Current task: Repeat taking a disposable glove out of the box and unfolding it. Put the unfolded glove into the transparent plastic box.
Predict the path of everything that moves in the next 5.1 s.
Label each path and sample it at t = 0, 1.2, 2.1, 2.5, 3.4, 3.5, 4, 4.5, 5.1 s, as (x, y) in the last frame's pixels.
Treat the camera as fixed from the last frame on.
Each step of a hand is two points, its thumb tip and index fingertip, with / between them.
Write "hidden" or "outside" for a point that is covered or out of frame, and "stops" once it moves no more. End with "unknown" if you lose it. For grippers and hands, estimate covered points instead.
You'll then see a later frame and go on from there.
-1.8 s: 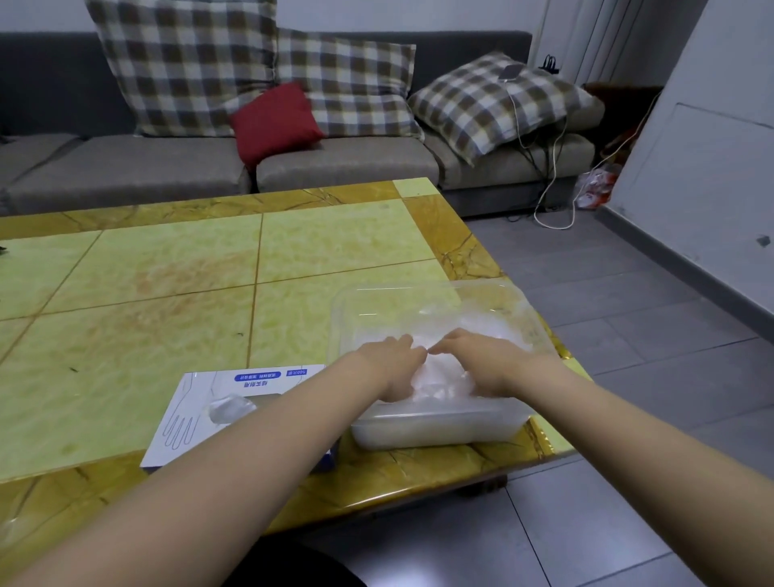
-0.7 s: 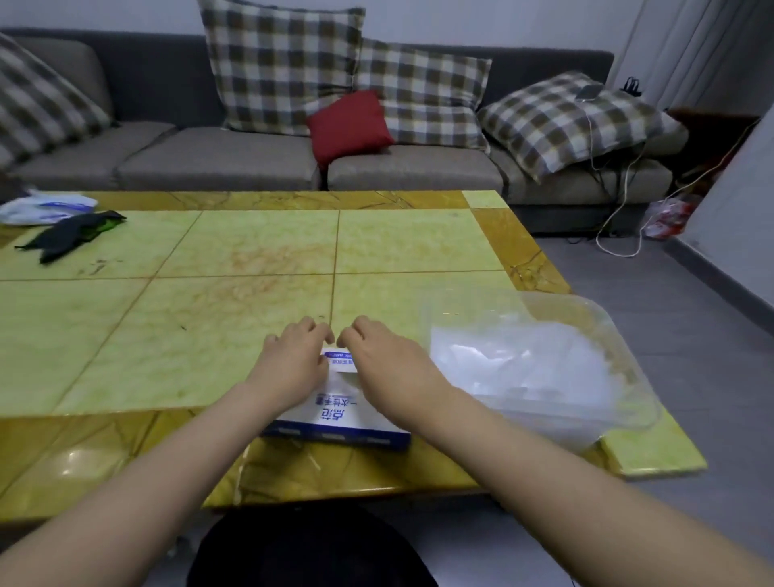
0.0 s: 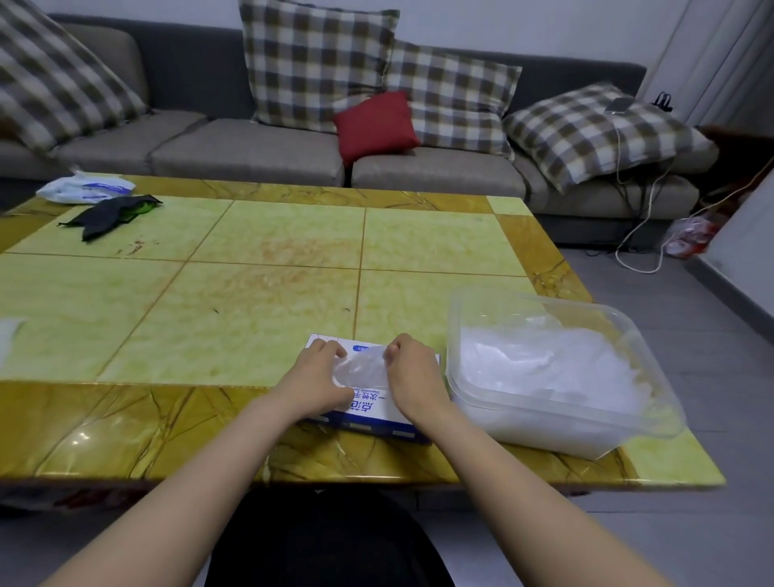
clear disposable glove: (364, 368) (427, 315) (485, 313) (471, 337) (533, 317) (524, 337) (549, 349) (526, 381) hidden
left hand: (346, 390)/(347, 350) (450, 272)/(436, 284) (436, 282)/(446, 287) (485, 289)/(480, 284) (485, 316)/(495, 319) (467, 319)/(485, 331) (526, 384)/(524, 348) (480, 395)/(507, 363) (451, 299)/(459, 296)
right hand: (396, 349)/(388, 356) (440, 341)/(464, 301) (528, 265)/(520, 274) (480, 281)/(491, 272) (608, 355)/(557, 321) (585, 373)/(542, 343) (557, 372)/(539, 343) (566, 395)/(529, 362) (494, 308)/(478, 280)

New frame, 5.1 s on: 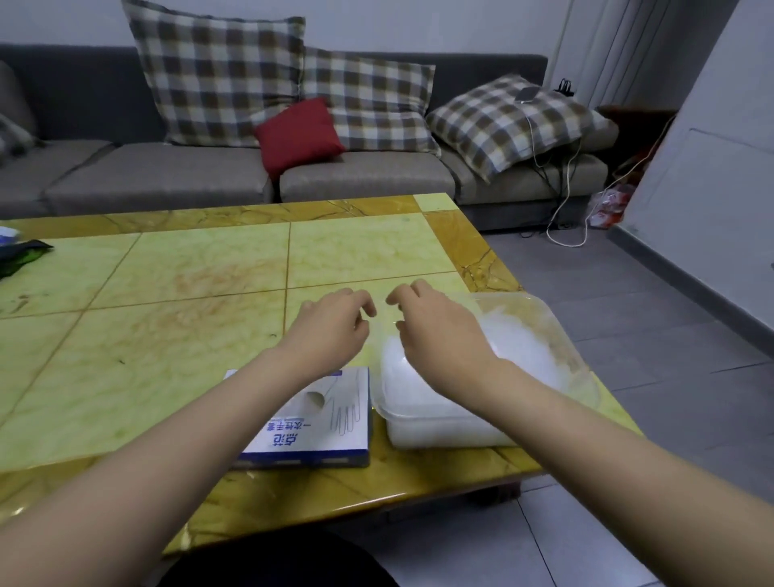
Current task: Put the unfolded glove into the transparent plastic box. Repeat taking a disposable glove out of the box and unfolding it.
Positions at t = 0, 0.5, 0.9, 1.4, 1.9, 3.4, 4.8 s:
clear disposable glove: (284, 402) (283, 403) (288, 398) (301, 336) (347, 336) (461, 337) hidden
left hand: (365, 313)/(375, 307) (284, 411)/(280, 390) (288, 414)/(281, 383) (282, 417)/(280, 383) (349, 299)/(325, 212) (421, 308)/(429, 312) (344, 313)/(359, 294)
right hand: (404, 316)/(387, 290) (300, 402)/(309, 388) (330, 373)/(320, 377) (346, 267)/(342, 280) (372, 275)/(371, 292) (464, 377)/(456, 355) (385, 323)/(364, 304)

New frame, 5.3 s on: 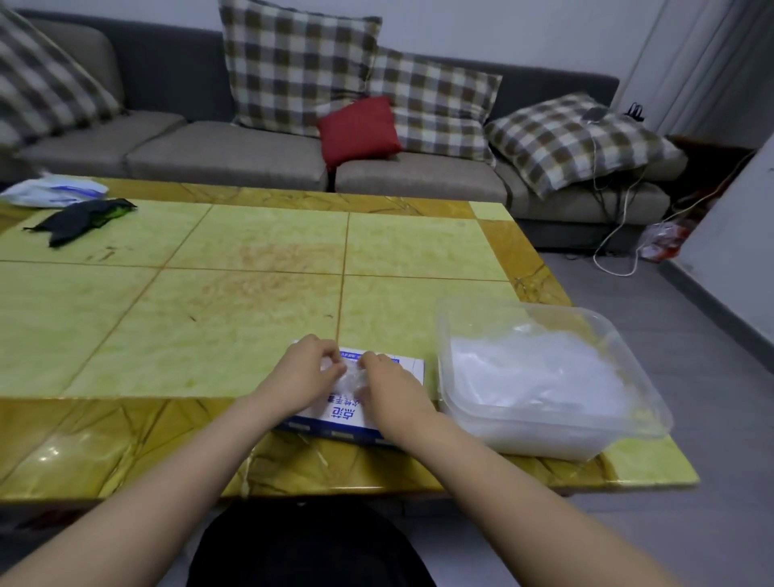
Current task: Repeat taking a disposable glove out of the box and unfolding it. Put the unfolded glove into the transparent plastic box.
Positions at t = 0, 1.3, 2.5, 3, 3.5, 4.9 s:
clear disposable glove: (351, 380) (432, 317) (514, 377) (587, 274) (539, 338) hidden
left hand: (345, 362)/(341, 368) (398, 329)/(385, 283) (484, 272)/(485, 271) (524, 199)/(520, 212) (474, 350)/(479, 358) (483, 311)/(496, 292)
right hand: (361, 386)/(360, 361) (493, 266)/(481, 272) (532, 263)/(523, 282) (643, 238)/(618, 231) (565, 375)/(528, 373) (498, 318)/(486, 300)

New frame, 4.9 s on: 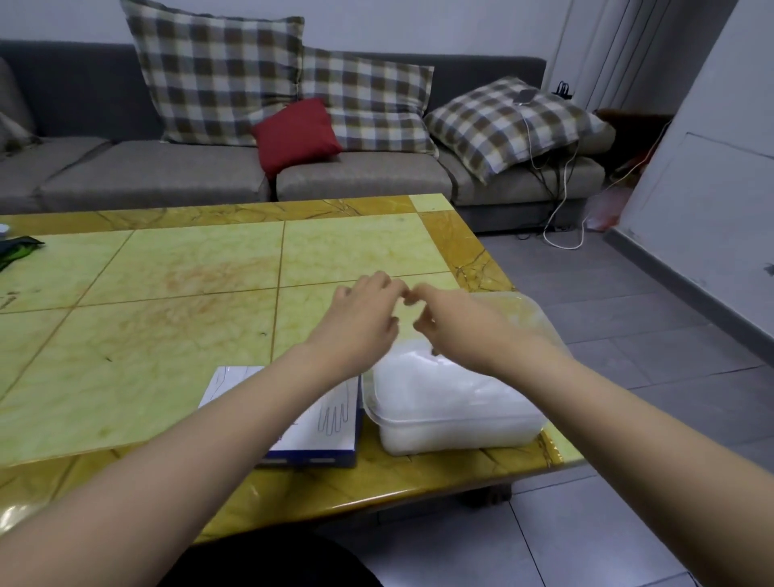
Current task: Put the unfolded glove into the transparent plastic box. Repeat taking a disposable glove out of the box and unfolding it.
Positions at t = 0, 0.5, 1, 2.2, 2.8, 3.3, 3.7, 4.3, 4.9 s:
clear disposable glove: hidden (269, 408) (273, 388) (338, 315) (404, 325) (449, 253) (440, 356) (451, 377) hidden
left hand: (401, 310)/(413, 288) (270, 409)/(272, 396) (280, 386)/(267, 378) (358, 237)/(361, 242) (374, 241)/(376, 247) (398, 241)/(397, 248) (366, 319)/(401, 326) (417, 404)/(436, 365) (410, 313)/(425, 297)
right hand: (415, 316)/(404, 298) (286, 410)/(288, 384) (304, 374)/(301, 376) (348, 318)/(373, 284) (414, 298)/(424, 285) (488, 248)/(466, 253) (452, 388)/(443, 366) (479, 396)/(452, 364) (458, 309)/(425, 300)

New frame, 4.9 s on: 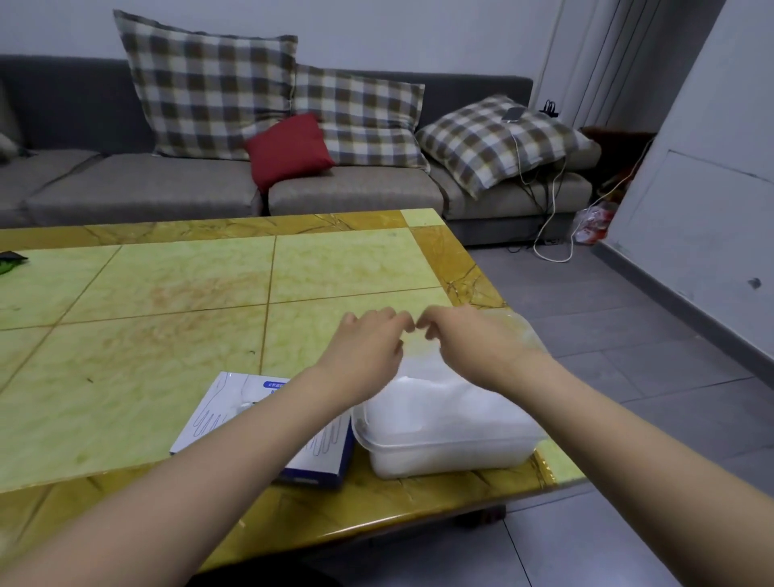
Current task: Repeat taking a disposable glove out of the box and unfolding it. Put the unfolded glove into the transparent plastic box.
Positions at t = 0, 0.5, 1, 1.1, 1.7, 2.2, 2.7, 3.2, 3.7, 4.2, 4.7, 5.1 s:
white and blue glove box: (269, 428) (261, 433) (265, 443) (263, 444) (269, 442) (278, 440) (272, 445) (286, 436) stops
clear disposable glove: (265, 417) (264, 417) (271, 418) (270, 417) (278, 407) (291, 354) (329, 353) (356, 317) (357, 342) (461, 262) (453, 355) (465, 360)
left hand: (401, 332)/(416, 316) (257, 413)/(256, 418) (263, 404)/(259, 412) (264, 394)/(258, 406) (277, 436)/(269, 382) (274, 442)/(268, 386) (304, 393)/(324, 374) (308, 358)/(317, 355) (383, 281)/(377, 287) (397, 212)/(391, 218) (379, 357)/(400, 363) (445, 357)/(447, 344)
right hand: (449, 328)/(416, 319) (280, 432)/(272, 407) (289, 410)/(286, 411) (282, 410)/(281, 409) (316, 370)/(308, 380) (366, 269)/(356, 281) (378, 279)/(368, 293) (433, 224)/(421, 245) (358, 322)/(391, 272) (524, 240)/(505, 210) (505, 382)/(461, 378) (466, 350)/(453, 337)

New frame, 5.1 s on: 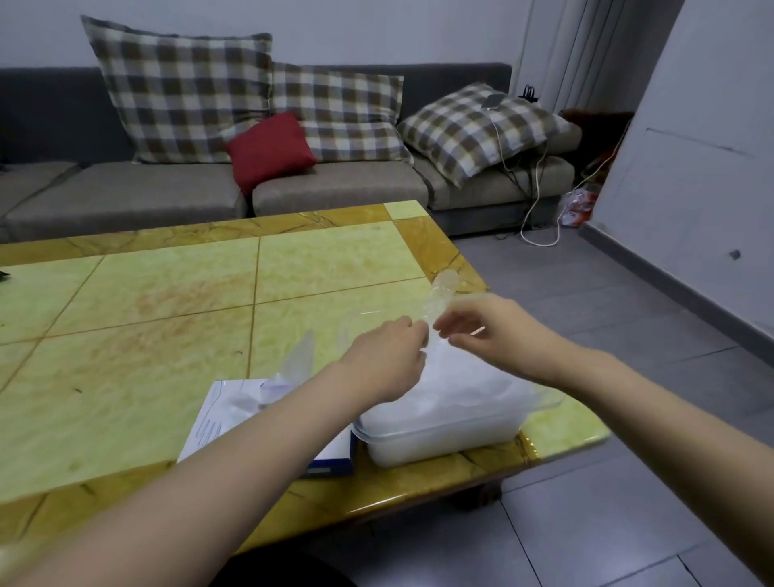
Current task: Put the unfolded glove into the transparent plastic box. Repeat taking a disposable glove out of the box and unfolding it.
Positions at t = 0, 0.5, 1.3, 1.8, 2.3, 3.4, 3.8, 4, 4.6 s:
white and blue glove box: (269, 426) (269, 426) (269, 426) (257, 436) (265, 433) (272, 435) stops
clear disposable glove: (441, 345) (434, 386) hidden hidden hidden hidden hidden hidden hidden
clear disposable glove: (276, 381) (276, 381) (276, 381) (265, 414) (302, 306) (336, 368) (364, 414) (396, 419) (416, 418)
left hand: (423, 344)/(425, 332) (384, 411)/(410, 375) (266, 352)/(275, 342) (263, 421)/(256, 406) (280, 397)/(280, 401) (313, 335)/(323, 335) (347, 323)/(349, 298) (342, 291)/(340, 297) (366, 312)/(367, 316)
right hand: (442, 336)/(429, 324) (460, 405)/(436, 372) (290, 369)/(333, 358) (299, 393)/(293, 378) (336, 288)/(332, 276) (363, 351)/(371, 305) (373, 362)/(383, 330) (407, 375)/(400, 333) (431, 363)/(437, 351)

